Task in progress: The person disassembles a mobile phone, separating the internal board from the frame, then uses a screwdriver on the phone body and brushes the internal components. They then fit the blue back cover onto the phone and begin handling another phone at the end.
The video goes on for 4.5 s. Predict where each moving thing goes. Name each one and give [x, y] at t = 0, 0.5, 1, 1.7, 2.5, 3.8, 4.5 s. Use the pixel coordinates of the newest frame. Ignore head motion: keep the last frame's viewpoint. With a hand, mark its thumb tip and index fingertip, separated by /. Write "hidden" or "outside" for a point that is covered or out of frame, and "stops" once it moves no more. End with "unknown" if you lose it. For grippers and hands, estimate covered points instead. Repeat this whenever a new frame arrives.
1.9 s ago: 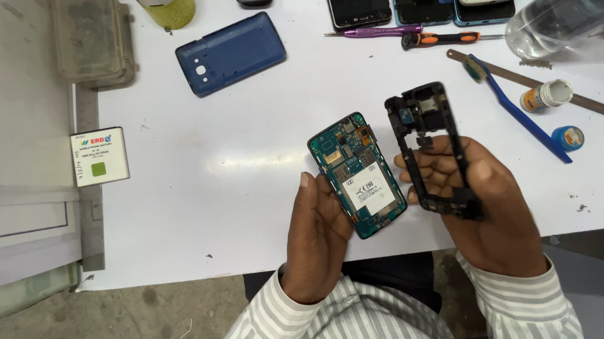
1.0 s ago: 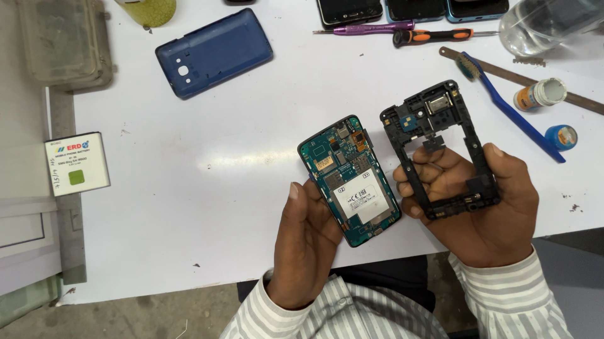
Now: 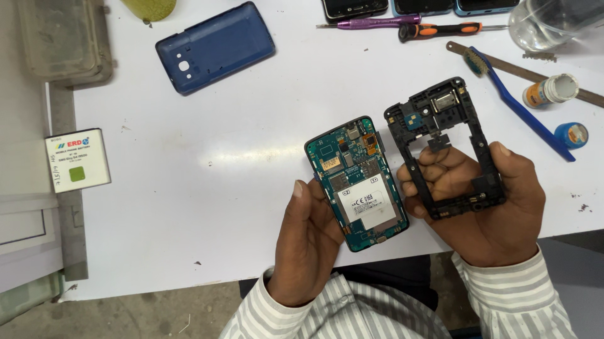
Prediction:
black plastic phone midframe: [444, 148] [447, 149] [446, 161] [429, 170] [441, 169] [359, 172] [356, 176]
left hand: [296, 183]/[356, 170] [297, 182]/[355, 171] [293, 187]/[349, 173] [285, 187]/[342, 178] [299, 190]/[348, 168] [313, 193]/[354, 162] [327, 194]/[356, 172]
right hand: [506, 147]/[424, 159] [508, 144]/[427, 159] [474, 203]/[463, 162] [410, 207]/[473, 169] [489, 178]/[434, 150] [348, 212]/[402, 161] [348, 219]/[395, 165]

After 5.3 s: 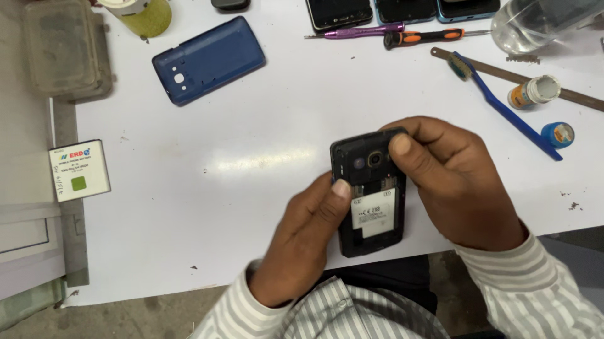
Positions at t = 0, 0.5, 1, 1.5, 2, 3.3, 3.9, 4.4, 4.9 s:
smartphone body with green circuit board: [370, 193] [353, 156] [353, 164] [355, 174] [361, 156] [375, 159] [377, 161] stops
black plastic phone midframe: [370, 192] [353, 154] [353, 162] [355, 172] [361, 155] [374, 160] [376, 162] stops
left hand: [340, 183]/[376, 183] [335, 106]/[346, 103] [336, 119]/[343, 122] [349, 133]/[351, 127] [331, 126]/[339, 112] [345, 140]/[354, 129] [361, 156]/[369, 140] [366, 161]/[373, 146] [364, 153]/[370, 143]
right hand: [399, 141]/[374, 144] [377, 104]/[359, 110] [373, 110]/[354, 120] [363, 126]/[351, 132] [382, 171]/[388, 155] [387, 179]/[408, 148] [388, 168]/[386, 153] [386, 155]/[394, 149] [387, 149]/[392, 146]

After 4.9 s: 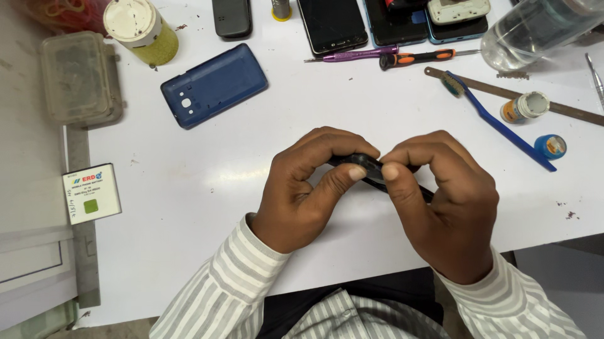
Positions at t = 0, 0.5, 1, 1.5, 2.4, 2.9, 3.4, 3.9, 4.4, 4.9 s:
smartphone body with green circuit board: [379, 178] [378, 172] [374, 167] [371, 163] [364, 157] [390, 141] [393, 165] [392, 163] [386, 174] [380, 175]
black plastic phone midframe: [378, 179] [377, 173] [373, 168] [370, 164] [363, 158] [390, 139] [393, 162] [392, 160] [386, 172] [380, 173]
left hand: [364, 170]/[370, 159] [353, 159]/[361, 149] [343, 149]/[354, 139] [331, 145]/[342, 132] [304, 123]/[318, 110] [356, 170]/[334, 86] [356, 170]/[356, 141] [359, 170]/[358, 147] [363, 174]/[368, 157] [354, 168]/[362, 158]
right hand: [387, 164]/[391, 161] [378, 177]/[388, 158] [375, 172]/[388, 151] [389, 173]/[402, 160] [409, 175]/[414, 165] [452, 137]/[418, 133] [451, 147]/[417, 150] [432, 172]/[438, 150] [386, 182]/[398, 165] [379, 183]/[391, 169]

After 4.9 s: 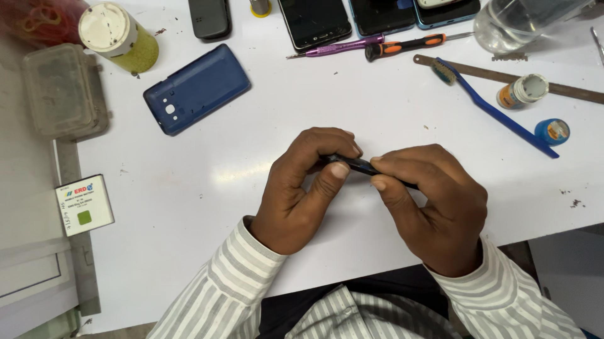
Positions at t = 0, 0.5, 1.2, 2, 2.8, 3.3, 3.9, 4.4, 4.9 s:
smartphone body with green circuit board: [372, 170] [369, 165] [368, 165] [378, 178] [378, 179] [376, 175] [371, 189] [373, 186] [365, 176]
black plastic phone midframe: [372, 169] [369, 162] [368, 162] [378, 176] [378, 177] [376, 172] [371, 187] [373, 184] [365, 174]
left hand: [344, 165]/[353, 154] [333, 162]/[344, 150] [348, 169]/[343, 148] [370, 194]/[370, 179] [369, 197]/[367, 181] [363, 190]/[359, 179] [366, 216]/[368, 184] [349, 190]/[355, 177] [335, 169]/[344, 158]
right hand: [372, 179]/[383, 164] [384, 180]/[398, 165] [389, 182]/[397, 160] [387, 191]/[393, 179] [405, 192]/[415, 179] [407, 191]/[413, 166] [371, 204]/[388, 187] [380, 201]/[393, 178] [384, 195]/[399, 171]

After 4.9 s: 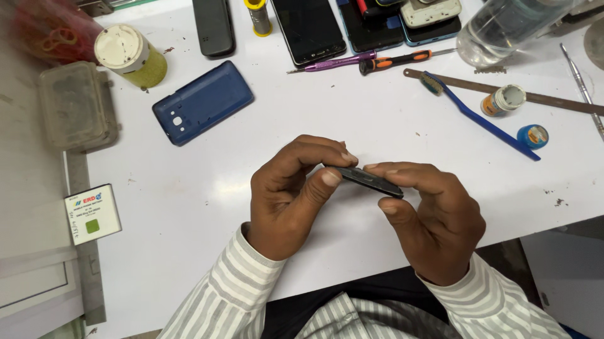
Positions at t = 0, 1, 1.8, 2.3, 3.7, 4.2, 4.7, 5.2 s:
smartphone body with green circuit board: [363, 181] [350, 149] [349, 150] [351, 154] [376, 196] [365, 179] [362, 165] [383, 192]
black plastic phone midframe: [363, 179] [350, 147] [349, 149] [351, 153] [376, 194] [367, 178] [364, 166] [385, 193]
left hand: [335, 174]/[344, 164] [330, 154]/[324, 147] [329, 166]/[328, 156] [326, 158]/[335, 150] [327, 171]/[339, 161] [336, 170]/[323, 105] [358, 205]/[372, 131] [373, 222]/[388, 205]
right hand: [382, 198]/[395, 175] [375, 213]/[378, 196] [382, 196]/[386, 202] [391, 189]/[381, 195] [390, 192]/[362, 211] [392, 183]/[366, 201] [428, 160]/[411, 149] [417, 179]/[387, 165]

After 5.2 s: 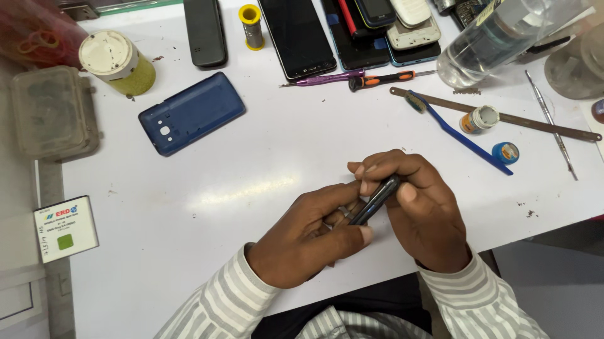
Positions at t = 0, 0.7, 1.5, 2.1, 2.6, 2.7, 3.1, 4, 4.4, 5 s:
smartphone body with green circuit board: [372, 204] [375, 210] [349, 216] [330, 164] [313, 163] [313, 163] [308, 171] [312, 193] [319, 194] [319, 194]
black plastic phone midframe: [374, 205] [376, 211] [351, 216] [330, 163] [312, 163] [311, 163] [307, 170] [311, 192] [318, 194] [318, 194]
blue phone back cover: [192, 113] [192, 113] [192, 113] [192, 113] [192, 113] [192, 113] [208, 108] [265, 137] [273, 143] [269, 144]
left hand: [363, 235]/[376, 217] [369, 242]/[380, 225] [351, 212]/[374, 208] [304, 157]/[301, 126] unknown
right hand: [404, 192]/[375, 178] [396, 194]/[382, 198] [381, 188]/[371, 152] [358, 179]/[345, 142] [334, 150]/[314, 134] [335, 148]/[317, 132] [324, 164]/[313, 144] [314, 217]/[297, 169] [309, 140]/[298, 127] [279, 141]/[276, 133]

